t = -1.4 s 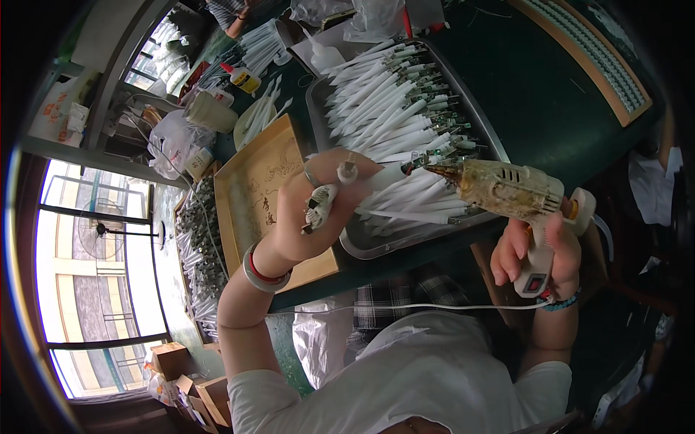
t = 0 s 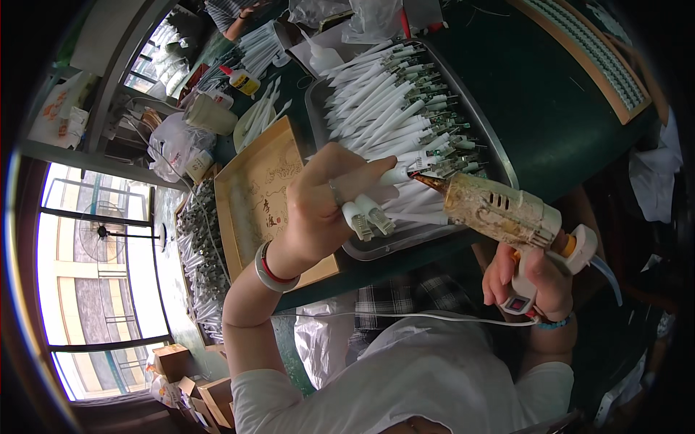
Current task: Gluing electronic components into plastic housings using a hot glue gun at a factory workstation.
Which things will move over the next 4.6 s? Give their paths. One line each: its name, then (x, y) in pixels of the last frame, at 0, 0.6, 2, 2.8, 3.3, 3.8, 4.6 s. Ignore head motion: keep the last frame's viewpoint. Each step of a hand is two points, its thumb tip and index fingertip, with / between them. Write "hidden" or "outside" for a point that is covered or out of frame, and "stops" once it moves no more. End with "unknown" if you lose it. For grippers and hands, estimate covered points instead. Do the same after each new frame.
hot glue gun: (506, 214) (510, 215) (499, 221) (509, 222) (495, 225) (492, 220) (547, 196)
bunch of white stylus housings with circuit boards: (364, 201) (374, 165) (369, 199) (370, 179) (374, 175) (377, 196) (366, 162)
left hand: (391, 199)/(392, 162) (390, 171)/(394, 141) (370, 206)/(387, 175) (380, 183)/(389, 159) (373, 189)/(384, 179) (369, 202)/(382, 185) (374, 174)/(379, 153)
right hand: (528, 260)/(504, 265) (559, 234)/(520, 265) (533, 266)/(494, 271) (555, 245)/(517, 271) (517, 279)/(489, 264) (526, 258)/(494, 270) (583, 229)/(541, 248)

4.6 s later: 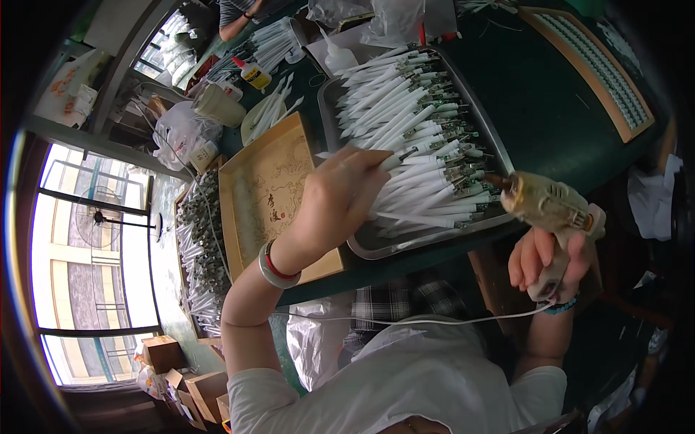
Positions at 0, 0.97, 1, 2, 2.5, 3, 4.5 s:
hot glue gun: (548, 206) (566, 124) (563, 122) (558, 126) (536, 120) (533, 132) hidden
left hand: (384, 176)/(391, 156) (354, 168)/(358, 141) (351, 171)/(355, 145) (383, 173)/(379, 124) (397, 204)/(372, 144) (357, 368)/(350, 324) (79, 121)/(66, 127)
right hand: (580, 238)/(540, 255) (555, 127)/(551, 127) (550, 127)/(548, 128) (547, 134)/(545, 135) (532, 131)/(534, 129) (543, 145)/(541, 156) (82, 78)/(80, 76)

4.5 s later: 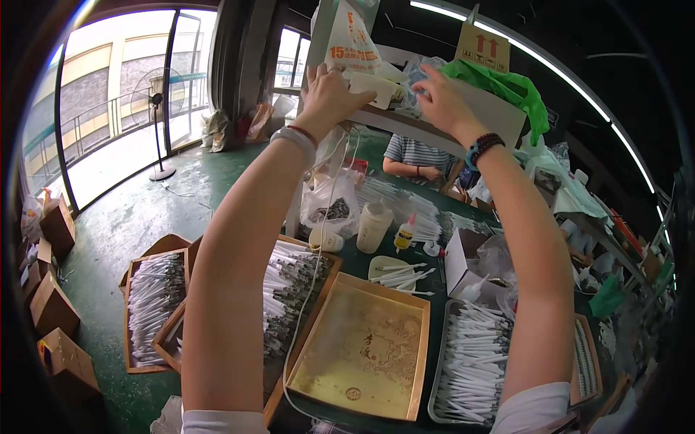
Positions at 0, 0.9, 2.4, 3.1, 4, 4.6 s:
white paper tissue: hidden (405, 33) outside outside hidden hidden
left hand: (370, 99)/(346, 69) (388, 97)/(374, 72) outside outside unknown
right hand: (421, 93)/(418, 86) (424, 30)/(427, 12) unknown

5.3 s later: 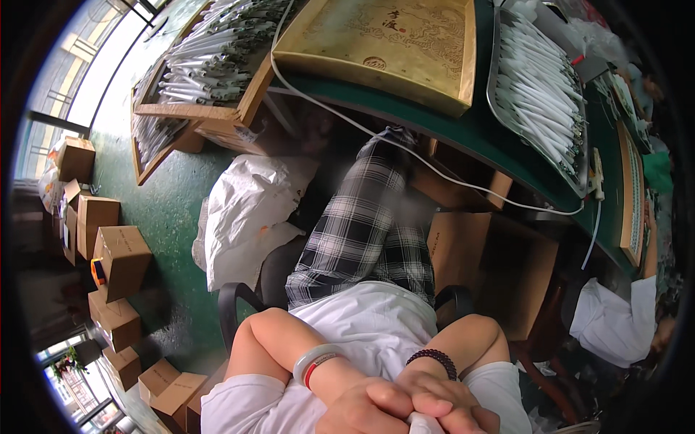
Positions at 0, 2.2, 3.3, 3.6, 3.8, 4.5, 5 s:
white paper tissue: (424, 425) (340, 333) hidden hidden hidden hidden (323, 415)
left hand: outside (316, 379)/(321, 337) (244, 421)/(309, 420) (227, 410)/(297, 408) (255, 414)/(303, 410) outside outside
right hand: outside (351, 334)/(345, 325) (436, 425)/(441, 420) (414, 373)/(421, 347) (399, 367)/(407, 342) (390, 359)/(400, 338) (388, 368)/(400, 350)

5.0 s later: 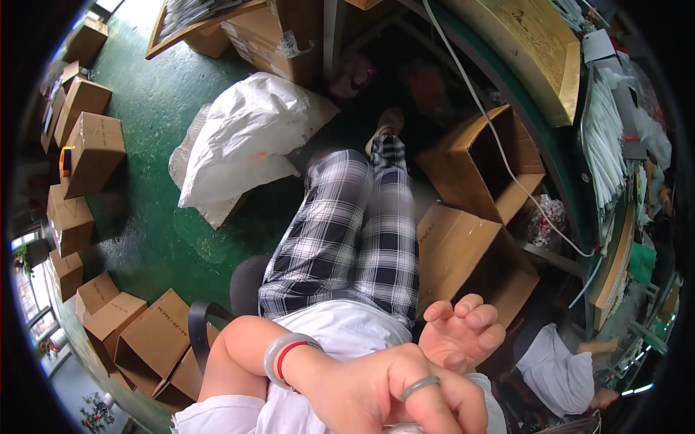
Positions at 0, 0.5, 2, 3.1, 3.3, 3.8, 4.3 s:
white paper tissue: (404, 430) outside hidden hidden hidden hidden hidden
left hand: outside outside (335, 144)/(340, 147) unknown
right hand: (450, 362)/(477, 341) (460, 331)/(490, 302) (399, 221)/(400, 210) unknown

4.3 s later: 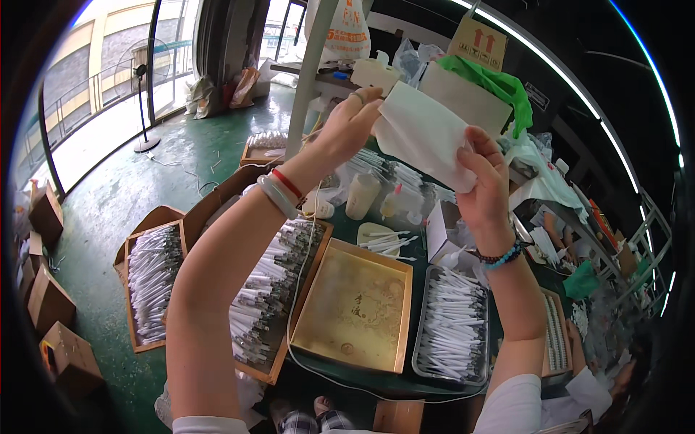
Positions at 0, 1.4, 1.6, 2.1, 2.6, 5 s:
white paper tissue: (426, 136) outside outside outside outside outside

